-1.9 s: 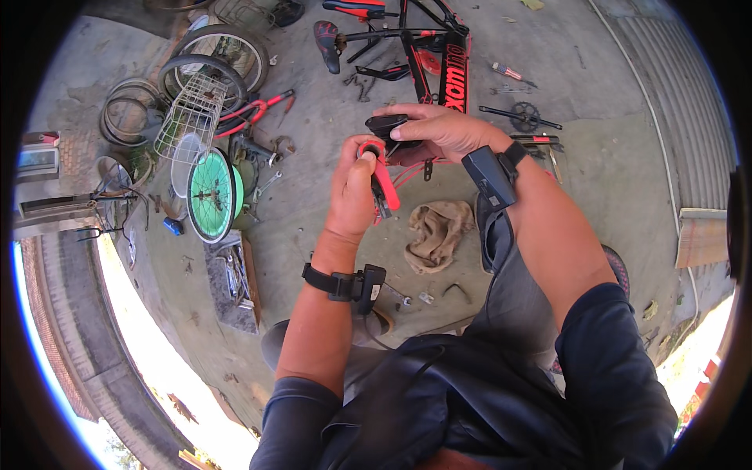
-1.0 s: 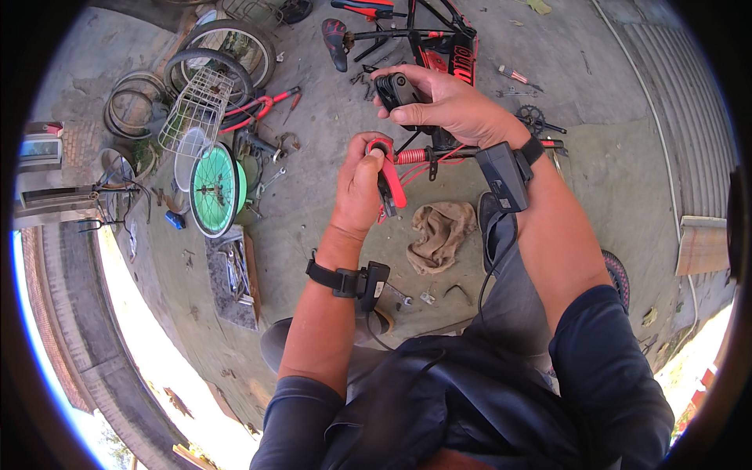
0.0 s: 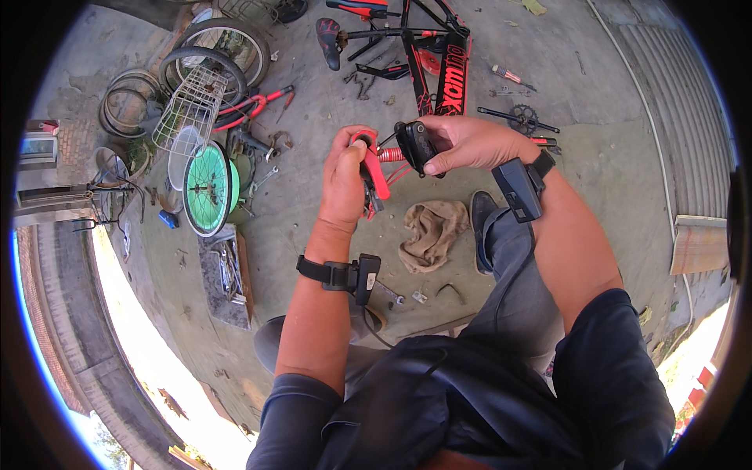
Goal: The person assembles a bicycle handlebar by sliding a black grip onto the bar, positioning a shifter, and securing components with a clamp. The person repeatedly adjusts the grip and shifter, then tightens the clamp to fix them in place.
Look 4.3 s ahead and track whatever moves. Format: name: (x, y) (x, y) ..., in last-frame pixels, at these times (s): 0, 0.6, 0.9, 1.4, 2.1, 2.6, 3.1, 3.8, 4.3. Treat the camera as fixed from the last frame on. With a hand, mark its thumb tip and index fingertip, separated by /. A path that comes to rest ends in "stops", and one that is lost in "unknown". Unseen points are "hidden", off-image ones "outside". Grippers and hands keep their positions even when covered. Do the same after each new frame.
black folding hex key multi-tool: (415, 146) (393, 128) (382, 114) (411, 104) (405, 132) (396, 124) (395, 138) (399, 129) (423, 121)
red bar-end clamp: (372, 166) (371, 167) (372, 167) (372, 169) (371, 171) (371, 169) (367, 160) (371, 151) (391, 155)
left hand: (357, 145)/(370, 135) (356, 146)/(370, 135) (356, 146)/(370, 135) (357, 149)/(371, 137) (355, 147)/(370, 136) (356, 146)/(372, 132) (399, 197)/(361, 127) (400, 191)/(359, 115) (391, 164)/(373, 122)
right hand: (428, 174)/(403, 134) (401, 150)/(380, 120) (385, 105)/(369, 105) (417, 105)/(391, 96) (398, 151)/(392, 126) (381, 132)/(387, 121) (385, 136)/(387, 122) (386, 128)/(388, 116) (403, 122)/(407, 109)

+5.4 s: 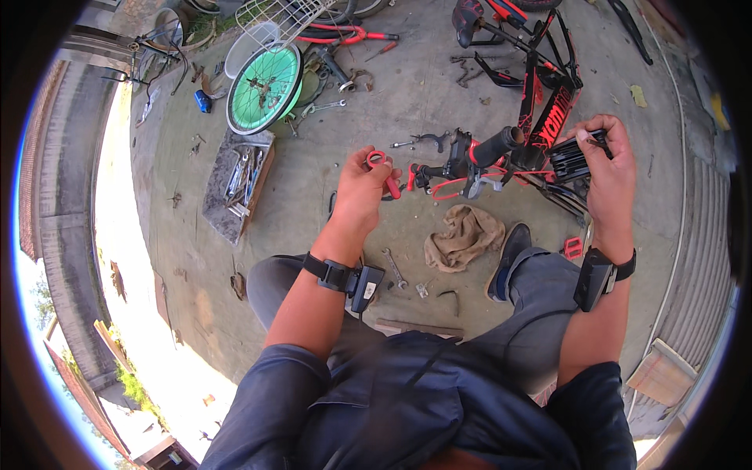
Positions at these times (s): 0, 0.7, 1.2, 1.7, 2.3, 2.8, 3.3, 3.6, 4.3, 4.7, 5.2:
black folding hex key multi-tool: (576, 157) (561, 190) (467, 226) (442, 223) (405, 232) (419, 229) (420, 228) (431, 212) (421, 206) (417, 198) (418, 187)
red bar-end clamp: (384, 173) (360, 137) (329, 103) stops
left hand: (387, 161)/(377, 150) (322, 137)/(306, 126) (435, 268)/(460, 210) (425, 222)/(448, 203) (414, 191)/(416, 194) (438, 191)/(438, 188) (439, 187)/(438, 186) (430, 170)/(435, 182) (412, 194)/(424, 173) (397, 201)/(408, 164) (402, 193)/(396, 178)
right hand: (581, 133)/(584, 130) (566, 160)/(566, 148) (458, 234)/(457, 216) (437, 220)/(433, 202) (554, 141)/(546, 129) (495, 155)/(513, 140) (499, 151)/(511, 139) (500, 149)/(514, 125) (446, 212)/(443, 192) (446, 189)/(428, 180) (446, 187)/(432, 170)

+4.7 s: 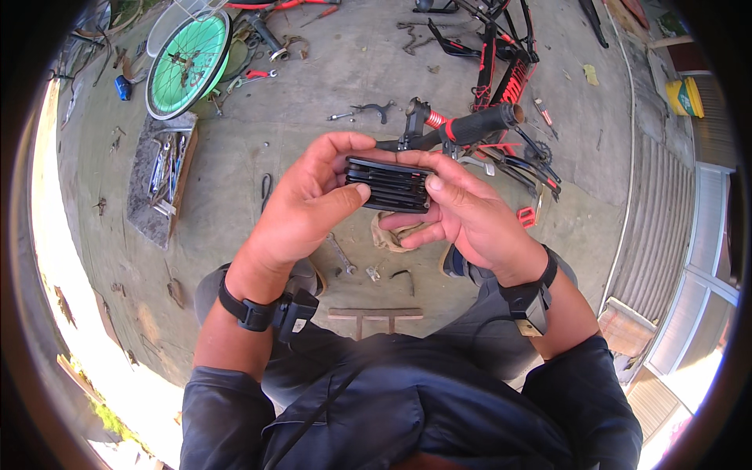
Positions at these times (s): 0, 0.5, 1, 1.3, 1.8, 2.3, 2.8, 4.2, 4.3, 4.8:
black folding hex key multi-tool: (389, 186) (389, 171) (387, 170) (387, 171) (393, 170) (397, 170) (386, 196) (395, 211) (396, 211) (385, 199)
left hand: (363, 191)/(375, 143) (366, 179)/(360, 162) (366, 179)/(356, 168) (363, 180)/(355, 169) (354, 186)/(361, 179) (354, 191)/(369, 184) (354, 165)/(387, 165) (373, 201)/(408, 187) (376, 199)/(407, 184) (375, 196)/(398, 167)
right hand: (431, 175)/(398, 161) (428, 171)/(402, 149) (412, 187)/(392, 144) (403, 193)/(388, 148) (397, 193)/(394, 148) (398, 191)/(401, 148) (383, 216)/(377, 170) (385, 230)/(401, 176) (388, 223)/(403, 175) (412, 194)/(412, 167)

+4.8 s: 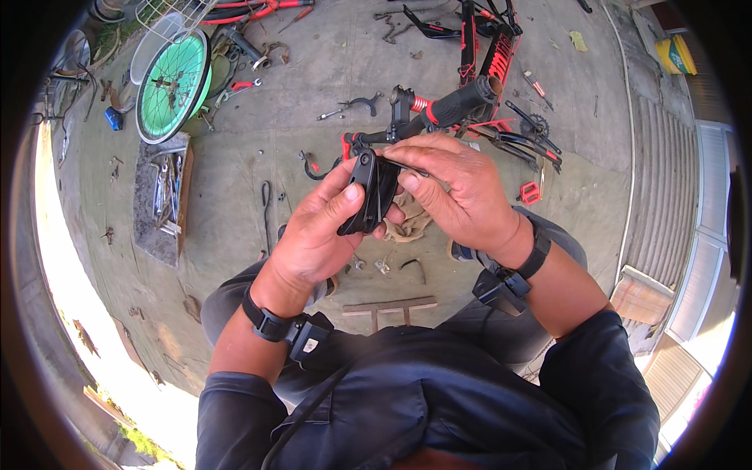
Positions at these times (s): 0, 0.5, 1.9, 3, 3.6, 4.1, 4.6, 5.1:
black folding hex key multi-tool: (370, 193) (372, 197) (385, 137) (393, 156) (373, 140) (379, 123) (390, 117) (387, 116)
left hand: (358, 191)/(382, 158) (375, 217)/(387, 166) (391, 154)/(397, 106) (411, 138)/(401, 118) (389, 154)/(372, 115) (381, 149)/(386, 99) (376, 135)/(405, 93) (377, 135)/(402, 90)
right hand: (397, 184)/(393, 156) (397, 178)/(391, 157) (480, 84)/(459, 72) (477, 85)/(458, 73) stops

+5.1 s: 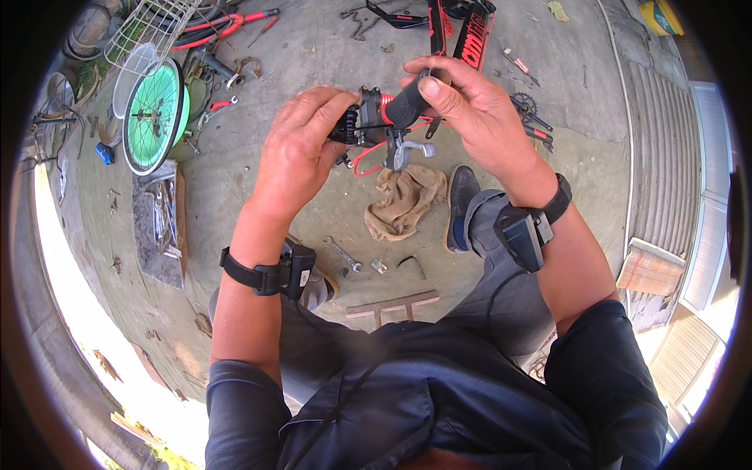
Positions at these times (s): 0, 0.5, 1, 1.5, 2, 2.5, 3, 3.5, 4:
black folding hex key multi-tool: (344, 125) (343, 128) (357, 172) (335, 142) (345, 137) (341, 126) (347, 137) (363, 174) (334, 146)
left hand: (339, 144)/(353, 96) (347, 152)/(348, 101) (362, 136)/(368, 157) (347, 162)/(338, 112) (347, 155)/(352, 105) (338, 145)/(362, 104) (354, 158)/(357, 104) (366, 132)/(371, 151) (363, 167)/(336, 137)
right hand: (421, 84)/(407, 70) (421, 82)/(407, 69) (421, 81)/(406, 69) (423, 81)/(408, 70) (422, 80)/(408, 71) (412, 103)/(405, 74) stops

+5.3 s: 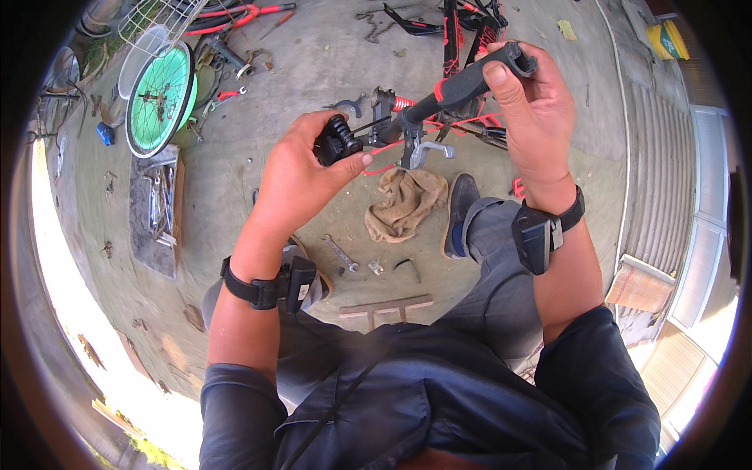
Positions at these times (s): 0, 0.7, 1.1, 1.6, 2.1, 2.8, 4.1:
black folding hex key multi-tool: (337, 141) (298, 154) (286, 164) (288, 165) (289, 167) (279, 167) (157, 189)
black handlebar grip with red collar: (479, 79) (504, 69) (503, 62) (505, 58) (507, 60) (542, 153) (342, 218)
left hand: (366, 161)/(339, 120) (325, 151)/(304, 129) (309, 158)/(291, 136) (309, 160)/(290, 138) (311, 162)/(292, 141) (299, 157)/(284, 137) (128, 179)/(148, 163)
right hand: (485, 67)/(493, 51) (526, 53)/(512, 34) (533, 41)/(516, 25) (527, 38)/(515, 25) (539, 40)/(518, 23) (644, 155)/(512, 81) (338, 215)/(341, 220)

